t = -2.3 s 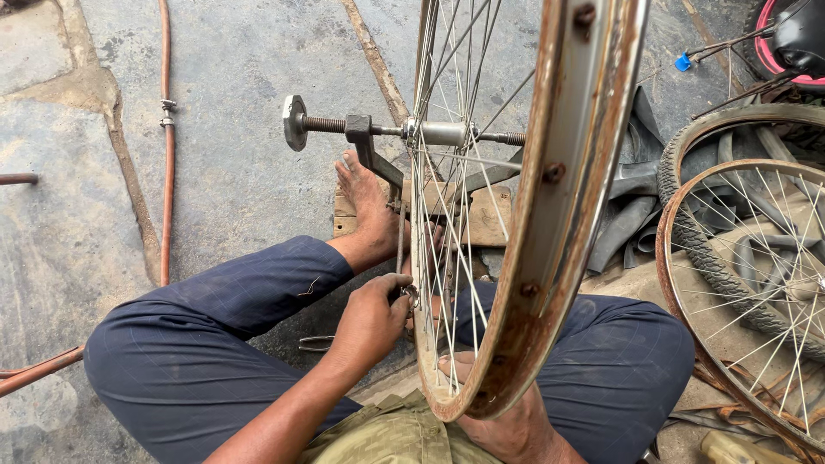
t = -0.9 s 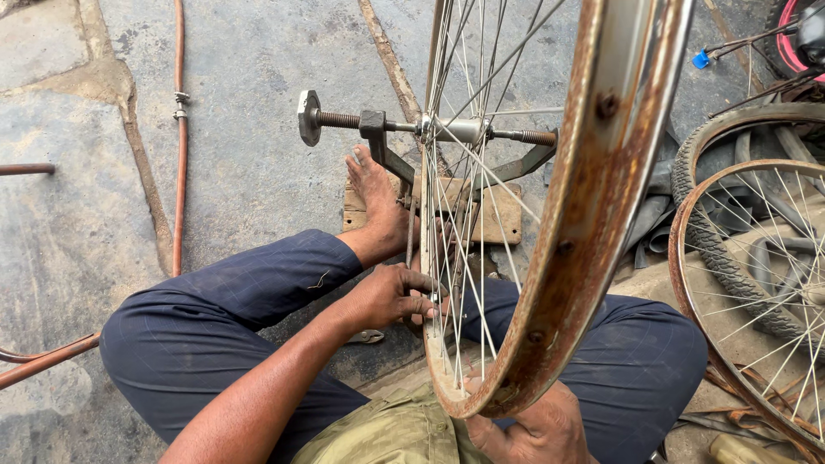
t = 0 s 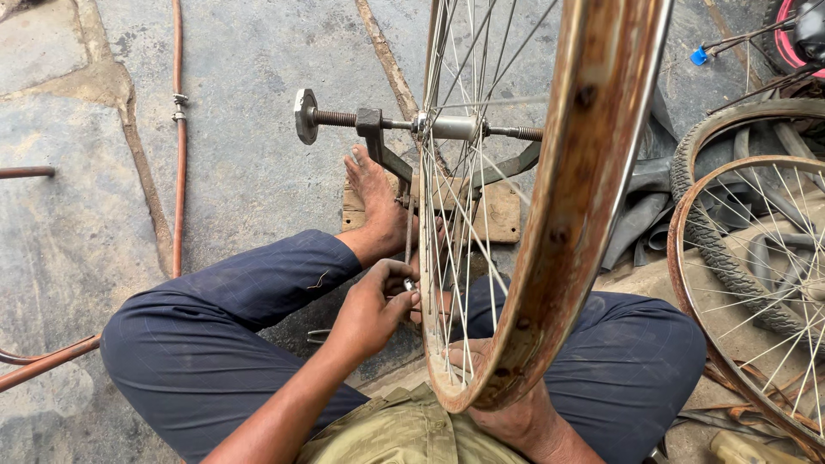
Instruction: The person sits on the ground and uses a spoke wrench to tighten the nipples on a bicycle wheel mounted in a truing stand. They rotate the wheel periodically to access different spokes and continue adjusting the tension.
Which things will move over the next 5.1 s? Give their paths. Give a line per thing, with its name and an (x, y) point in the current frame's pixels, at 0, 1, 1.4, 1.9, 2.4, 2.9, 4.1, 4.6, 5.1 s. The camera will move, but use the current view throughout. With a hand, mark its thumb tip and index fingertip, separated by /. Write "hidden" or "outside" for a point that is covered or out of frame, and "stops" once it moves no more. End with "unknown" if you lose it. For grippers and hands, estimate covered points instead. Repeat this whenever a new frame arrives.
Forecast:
small silver spoke wrench: (410, 286) (433, 300) (430, 296) (427, 297) (421, 308) (425, 306) (427, 302) (405, 271) (421, 286)
left hand: (415, 294)/(413, 276) (433, 311)/(430, 290) (441, 307)/(421, 297) (430, 308)/(422, 292) (410, 302)/(419, 294) (419, 301)/(427, 290) (425, 306)/(431, 298) (404, 273)/(405, 258) (427, 298)/(425, 286)
right hand: (448, 395)/(454, 361) (452, 411)/(455, 381) (447, 404)/(450, 376) (445, 404)/(451, 375) (443, 399)/(451, 367) (443, 398)/(452, 365) (439, 401)/(451, 364) (446, 397)/(452, 359) (445, 404)/(456, 369)

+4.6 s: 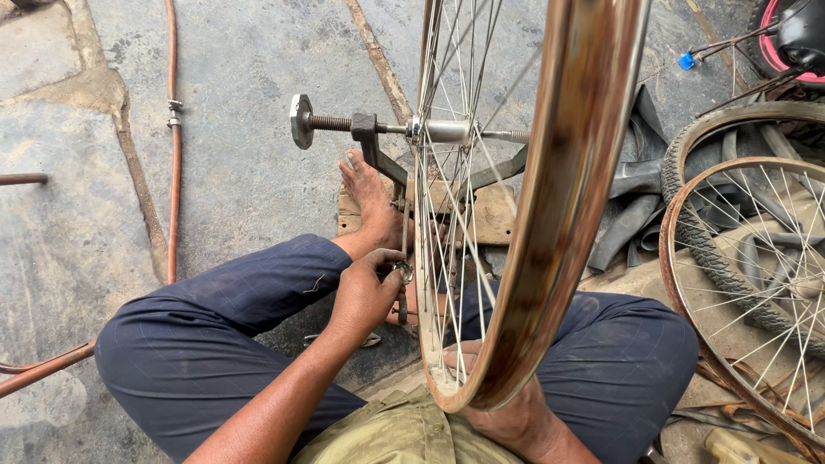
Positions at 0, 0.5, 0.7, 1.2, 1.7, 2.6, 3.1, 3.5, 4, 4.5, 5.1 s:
small silver spoke wrench: (404, 271) (419, 286) (421, 286) (427, 310) (427, 292) (420, 298) (426, 298) (425, 297) (423, 295) (423, 296) (379, 280)
left hand: (402, 273)/(403, 258) (425, 298)/(423, 286) (428, 299)/(425, 286) (425, 325)/(441, 314) (432, 304)/(423, 282) (425, 310)/(422, 293) (427, 308)/(430, 290) (435, 304)/(420, 288) (436, 303)/(418, 288) (433, 306)/(417, 291) (374, 288)/(379, 269)
right hand: (444, 396)/(451, 358) (443, 402)/(454, 368) (443, 404)/(450, 372) (452, 419)/(453, 394) (439, 402)/(447, 367) (457, 411)/(458, 387) (457, 407)/(458, 386) (451, 412)/(454, 384) (454, 406)/(456, 381) (450, 408)/(456, 378) (443, 391)/(450, 353)

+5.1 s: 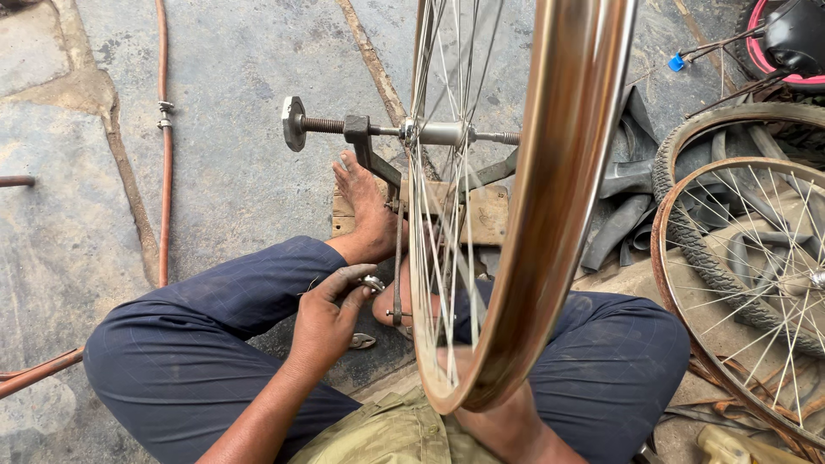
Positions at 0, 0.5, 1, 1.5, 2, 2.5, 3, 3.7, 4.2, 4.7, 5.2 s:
small silver spoke wrench: (373, 282) (366, 295) (369, 293) (392, 302) (417, 299) (425, 298) (423, 300) (402, 291) (419, 288) (420, 313) (427, 306)
left hand: (367, 290)/(372, 271) (358, 293)/(372, 278) (377, 301)/(377, 280) (394, 313)/(395, 289) (418, 305)/(420, 287) (436, 306)/(422, 296) (436, 307)/(414, 291) (400, 293)/(405, 282) (410, 299)/(421, 286) (422, 324)/(435, 313) (427, 319)/(433, 300)
right hand: (438, 392)/(444, 354) (435, 391)/(444, 347) (430, 394)/(439, 352) (433, 392)/(440, 352) (436, 392)/(441, 355) (436, 399)/(441, 363) (437, 394)/(440, 364) (443, 395)/(445, 358) (436, 403)/(444, 373) (440, 413)/(444, 385) (440, 410)/(444, 376)

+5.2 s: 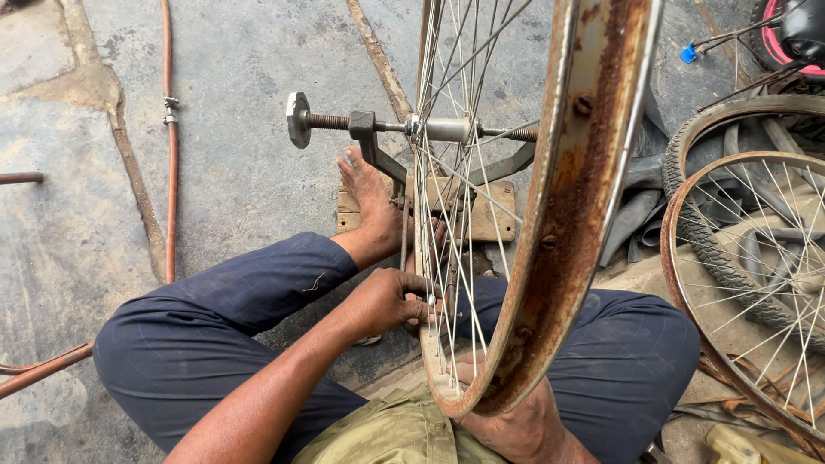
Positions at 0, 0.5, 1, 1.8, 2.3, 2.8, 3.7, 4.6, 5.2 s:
small silver spoke wrench: (432, 303) (431, 300) (428, 299) (352, 276) (370, 286) (376, 285) (397, 300) (420, 302) (426, 300)
left hand: (432, 316)/(438, 297) (440, 308)/(429, 292) (421, 307)/(421, 290) (347, 274)/(359, 257) (375, 291)/(379, 270) (382, 295)/(380, 274) (395, 306)/(396, 284) (424, 310)/(427, 299) (431, 307)/(425, 299)
right hand: (444, 407)/(448, 374) (444, 403)/(446, 377) (453, 400)/(459, 371) (438, 365)/(440, 329) (439, 385)/(446, 347) (439, 387)/(448, 348) (445, 407)/(452, 379) (441, 412)/(451, 376) (443, 407)/(456, 371)

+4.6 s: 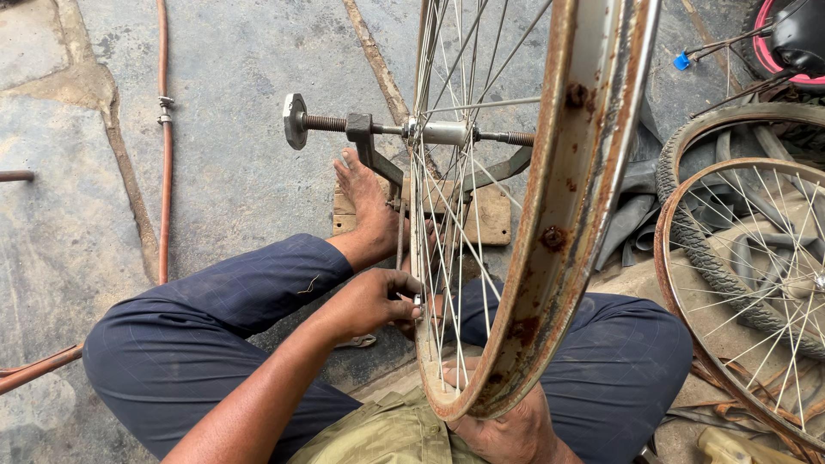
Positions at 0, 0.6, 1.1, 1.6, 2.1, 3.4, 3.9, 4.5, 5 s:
small silver spoke wrench: (418, 302) (424, 300) (422, 297) (424, 302) (422, 304) (370, 296) hidden hidden hidden
left hand: (422, 310)/(425, 299) (429, 307)/(422, 299) (431, 303)/(410, 295) (428, 313)/(424, 306) (426, 317)/(418, 313) (372, 299)/(381, 288) (384, 305)/(382, 310) (403, 310)/(409, 314) (393, 312)/(408, 318)
right hand: (438, 412)/(448, 377) (440, 407)/(454, 371) (435, 403)/(446, 379) (440, 408)/(448, 379) (439, 410)/(449, 380) (438, 390)/(446, 348) (469, 329)/(461, 311) outside (462, 307)/(461, 285)

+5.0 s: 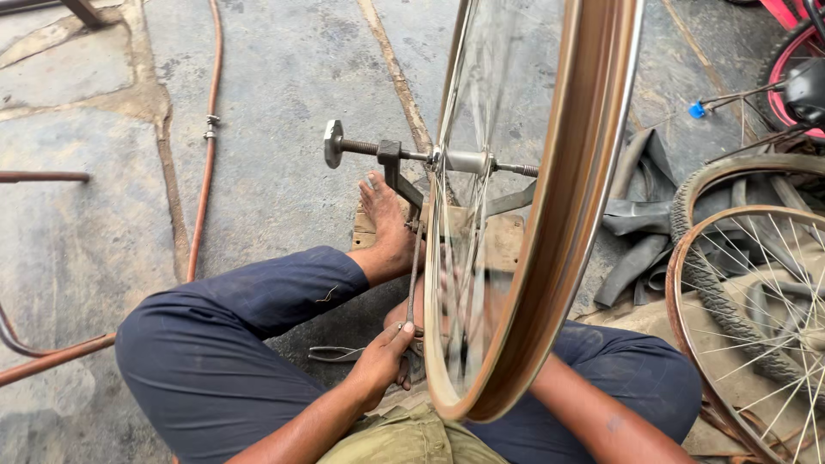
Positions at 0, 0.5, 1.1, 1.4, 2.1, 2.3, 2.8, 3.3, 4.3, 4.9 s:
left hand: (409, 325)/(424, 334) (404, 328)/(416, 341) (414, 387)/(428, 389) (405, 323)/(404, 345) (407, 328)/(402, 340) (408, 329)/(404, 340) (409, 330)/(408, 326) (408, 326)/(405, 323) (405, 317)/(394, 322) (406, 323)/(401, 329)
right hand: (478, 325)/(478, 304) (477, 329)/(482, 334) (457, 368)/(450, 370) (482, 336)/(480, 339) (477, 346)/(474, 346) (479, 342)/(473, 341) (471, 337)/(471, 343) (469, 336)/(471, 344) (470, 338)/(467, 340) (466, 333)/(464, 336)

